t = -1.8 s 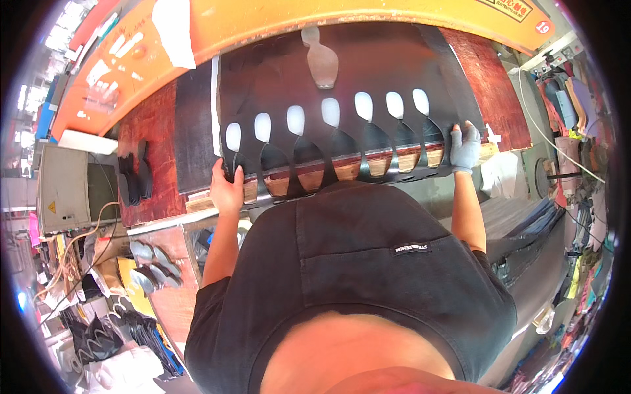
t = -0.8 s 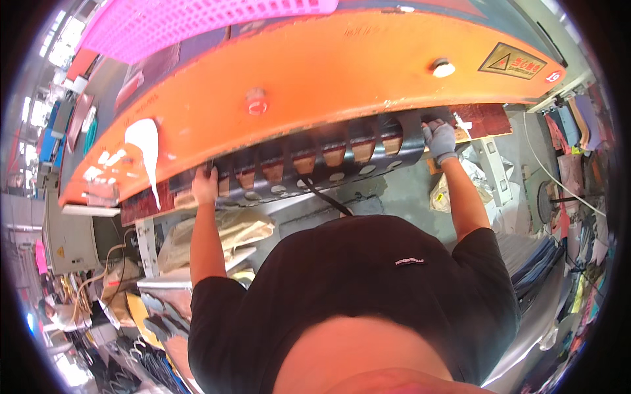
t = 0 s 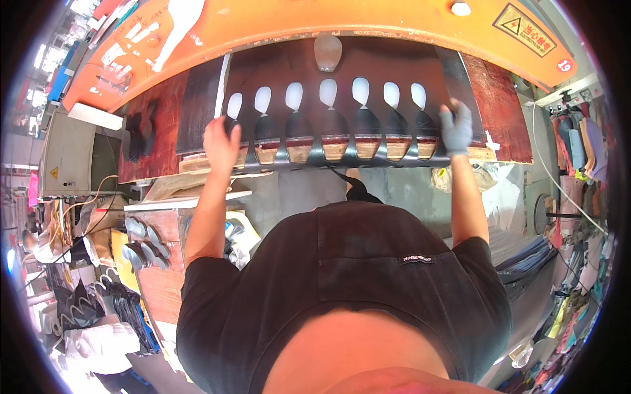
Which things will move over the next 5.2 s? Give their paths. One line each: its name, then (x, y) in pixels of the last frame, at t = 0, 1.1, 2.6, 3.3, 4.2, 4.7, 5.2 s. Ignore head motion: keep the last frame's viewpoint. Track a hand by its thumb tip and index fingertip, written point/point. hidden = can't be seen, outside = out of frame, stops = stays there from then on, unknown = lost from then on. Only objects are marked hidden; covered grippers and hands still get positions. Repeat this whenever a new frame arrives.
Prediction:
sole-shaped metal cutting die: (327, 51) (365, 102) hidden (348, 45) (375, 111) (391, 112) (385, 73)
black sheet with cutouts: (330, 106) (343, 163) (340, 72) (341, 87) (350, 170) (350, 170) (345, 118)
red wooden sliding press table: (325, 113) (338, 163) (345, 75) (341, 94) (350, 170) (350, 170) (352, 123)
left hand: (238, 124)/(224, 113) (322, 169)/(319, 147) (296, 74)/(288, 79) (305, 117)/(294, 122) (355, 178)/(352, 156) (355, 173)/(353, 151) (306, 186)/(301, 183)
right hand: (443, 107)/(452, 101) (353, 119)/(366, 96) (434, 72)/(438, 76) (449, 112)/(452, 116) (379, 122)/(376, 106) (386, 134)/(400, 106) (463, 163)/(467, 160)

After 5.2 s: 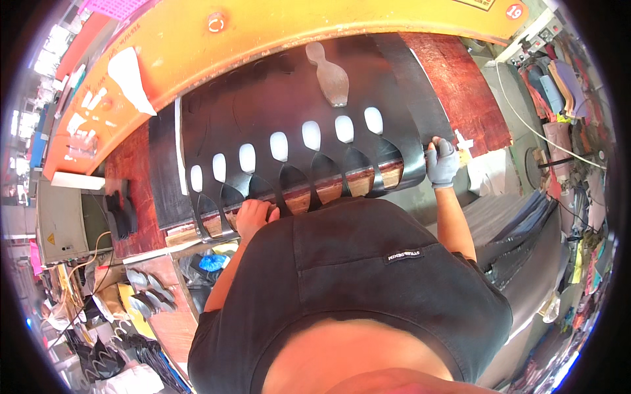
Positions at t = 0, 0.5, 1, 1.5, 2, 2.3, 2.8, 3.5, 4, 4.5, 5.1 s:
sole-shaped metal cutting die: (329, 77) (329, 77) (329, 77) (329, 77) (329, 77) (318, 73) (361, 92) (367, 98) (367, 98) (368, 92) (371, 93)
black sheet with cutouts: (296, 133) (291, 92) (298, 84) (275, 78) (276, 109) (289, 147) (289, 147) (289, 147) (297, 154) (300, 176) (297, 191)
red wooden sliding press table: (301, 138) (314, 79) (337, 57) (307, 56) (282, 112) (302, 146) (302, 146) (302, 146) (325, 172) (329, 211) (325, 209)
left hand: (275, 208)/(270, 207) (239, 108)/(234, 110) (230, 98)/(223, 104) (237, 101)/(228, 108) (259, 177)/(248, 170) (319, 146)/(312, 123) (336, 167)/(327, 140) (335, 167)/(326, 139) (274, 232)/(272, 229) (273, 229)/(263, 225) (274, 225)/(259, 229)
right hand: (431, 146)/(435, 141) outside (366, 55)/(371, 60) (380, 62)/(385, 67) (358, 80)/(370, 59) (313, 102)/(325, 73) (362, 115)/(368, 85) (400, 94)/(407, 85) (436, 183)/(439, 182) (434, 177)/(435, 179) (429, 170)/(432, 162)

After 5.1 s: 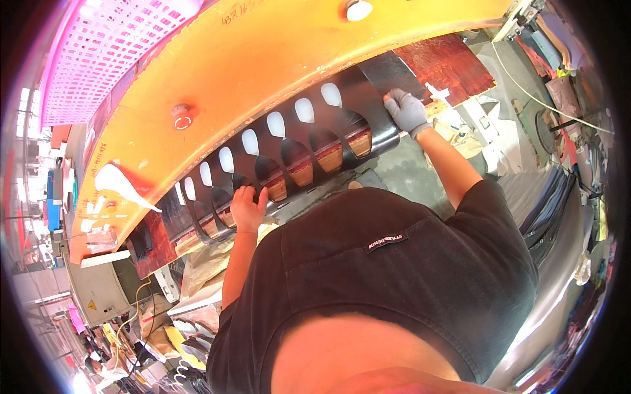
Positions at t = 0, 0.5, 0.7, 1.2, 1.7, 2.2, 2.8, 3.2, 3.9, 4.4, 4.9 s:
sole-shaped metal cutting die: (319, 68) (324, 70) (322, 69) (319, 69) (314, 67) (316, 68) hidden hidden hidden (351, 108) (378, 148)
black sheet with cutouts: (276, 153) (273, 149) (270, 146) (269, 139) (265, 133) (267, 134) (284, 151) (291, 164) (300, 162) (303, 183) (322, 233)
red wooden sliding press table: (291, 148) (284, 148) (276, 147) (272, 141) (269, 131) (275, 137) (294, 144) (309, 147) (313, 139) (316, 177) (328, 219)
left hand: (265, 190)/(254, 197) (272, 190)/(258, 199) (273, 191)/(260, 199) (277, 193)/(263, 201) (278, 195)/(264, 204) (277, 194)/(263, 203) (266, 185)/(256, 195) (265, 183)/(256, 192) (259, 175)/(250, 186) (303, 241)/(291, 249) (337, 304)/(326, 312)
right hand: (383, 100)/(386, 96) (332, 86)/(349, 73) (332, 85)/(347, 75) (322, 90)/(329, 64) (321, 89)/(325, 63) (403, 105)/(410, 97) (389, 82)/(388, 81) (377, 53)/(367, 54) (383, 100)/(388, 103) (423, 135)/(426, 128) (372, 156)/(378, 143)

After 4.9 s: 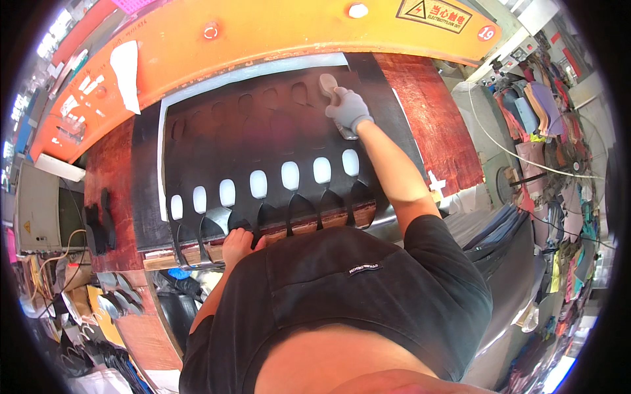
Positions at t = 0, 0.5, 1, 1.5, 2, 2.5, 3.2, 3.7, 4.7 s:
sole-shaped metal cutting die: (337, 105) (405, 131) stops
black sheet with cutouts: (268, 158) (273, 182) (275, 177) (272, 175) (282, 166) (291, 163) (285, 168) (277, 172) (252, 201)
left hand: (263, 239)/(249, 243) (263, 265)/(250, 270) (266, 227)/(261, 229) (341, 166)/(337, 145) (333, 160)/(333, 144) (330, 160)/(329, 142) (351, 158)/(326, 127) (256, 165)/(243, 150) (177, 235)/(181, 232)
right hand: (330, 107)/(338, 100) (400, 128)/(405, 119) (372, 156)/(373, 146) (366, 148)/(369, 150) (357, 141)/(361, 139) (361, 138)/(367, 134) (363, 124)/(348, 126) (379, 151)/(375, 146) (345, 177)/(349, 155)

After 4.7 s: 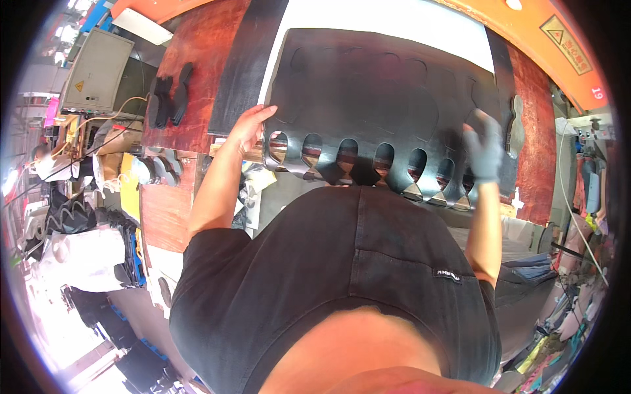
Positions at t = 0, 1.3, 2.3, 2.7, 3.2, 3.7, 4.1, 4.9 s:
black sheet with cutouts: (375, 106) (363, 104) (382, 107) (370, 103) (378, 113) (380, 112) (386, 116) (387, 118)
bunch of black sole cutouts: hidden (368, 16) (327, 98) (385, 16) (360, 93) (404, 33) (393, 101) (396, 97)
left hand: (273, 108)/(277, 109) (282, 113)/(271, 100) (316, 91)/(313, 99) (312, 102)/(305, 85) (351, 103)/(350, 108) (335, 94)/(328, 79) (379, 107)/(376, 108) (380, 98)/(379, 98)
right hand: (467, 130)/(479, 113) (380, 35)/(378, 25) (325, 118)/(326, 93) (415, 14)/(410, 15) (372, 116)/(370, 100) (434, 33)/(429, 37) (403, 127)/(403, 110) (405, 130)/(409, 113)

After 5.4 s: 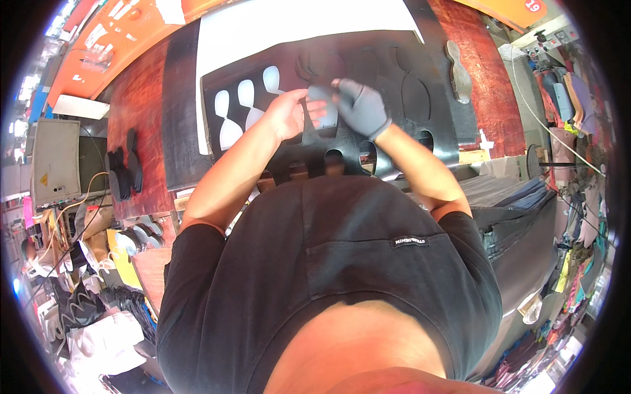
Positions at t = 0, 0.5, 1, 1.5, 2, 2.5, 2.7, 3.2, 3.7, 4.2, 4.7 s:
black sheet with cutouts: (320, 113) (326, 108) (327, 109) (329, 106) (335, 98) (347, 98) stops
bunch of black sole cutouts: (323, 79) (352, 60) (356, 85) (396, 22) (389, 84) (421, 47) (434, 34) (413, 75) (415, 76) (417, 80) (440, 31)
left hand: (306, 90)/(315, 96) (342, 103)/(340, 110) (349, 98)/(355, 100) (375, 112)/(370, 116) (382, 102)/(388, 103) (388, 96)/(386, 89) (407, 96)/(400, 104) (415, 101)/(411, 103) (415, 104)/(409, 107) (417, 90)/(418, 97) (395, 100)/(391, 80)
right hand: (336, 97)/(339, 79) (369, 94)/(362, 72) (370, 112)/(370, 87) (411, 71)/(410, 53) (401, 121)/(404, 91) (452, 14)/(452, 8) (435, 79)/(439, 58) (419, 108)/(427, 88) (423, 101)/(428, 85) (431, 112)/(432, 87) (460, 28)/(464, 23)

